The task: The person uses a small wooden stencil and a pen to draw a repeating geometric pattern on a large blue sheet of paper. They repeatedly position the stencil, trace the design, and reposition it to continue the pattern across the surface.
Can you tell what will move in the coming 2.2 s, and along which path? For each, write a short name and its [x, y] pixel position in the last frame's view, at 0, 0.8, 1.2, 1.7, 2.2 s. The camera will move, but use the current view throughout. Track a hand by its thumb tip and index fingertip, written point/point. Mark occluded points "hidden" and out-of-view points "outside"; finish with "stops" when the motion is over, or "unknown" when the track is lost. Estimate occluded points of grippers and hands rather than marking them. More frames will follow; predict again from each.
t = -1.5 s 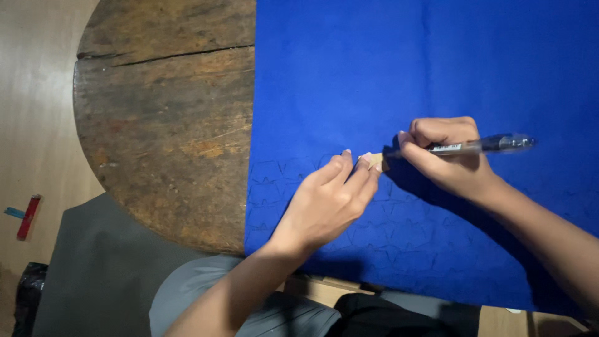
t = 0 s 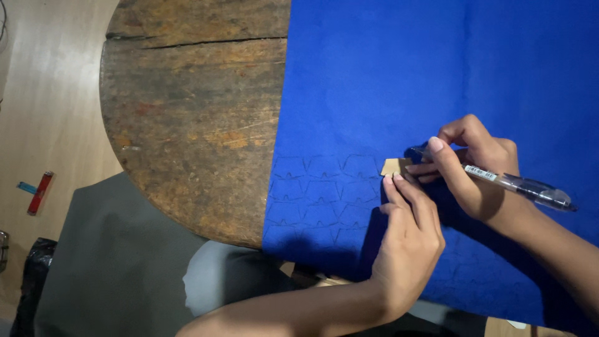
clear pen with black ends: [491, 177] [463, 150] [457, 149] [460, 148] [468, 144]
right hand: [434, 142]/[440, 145] [395, 144]/[428, 167] [401, 149]/[435, 162] [397, 143]/[426, 163] [405, 144]/[426, 163]

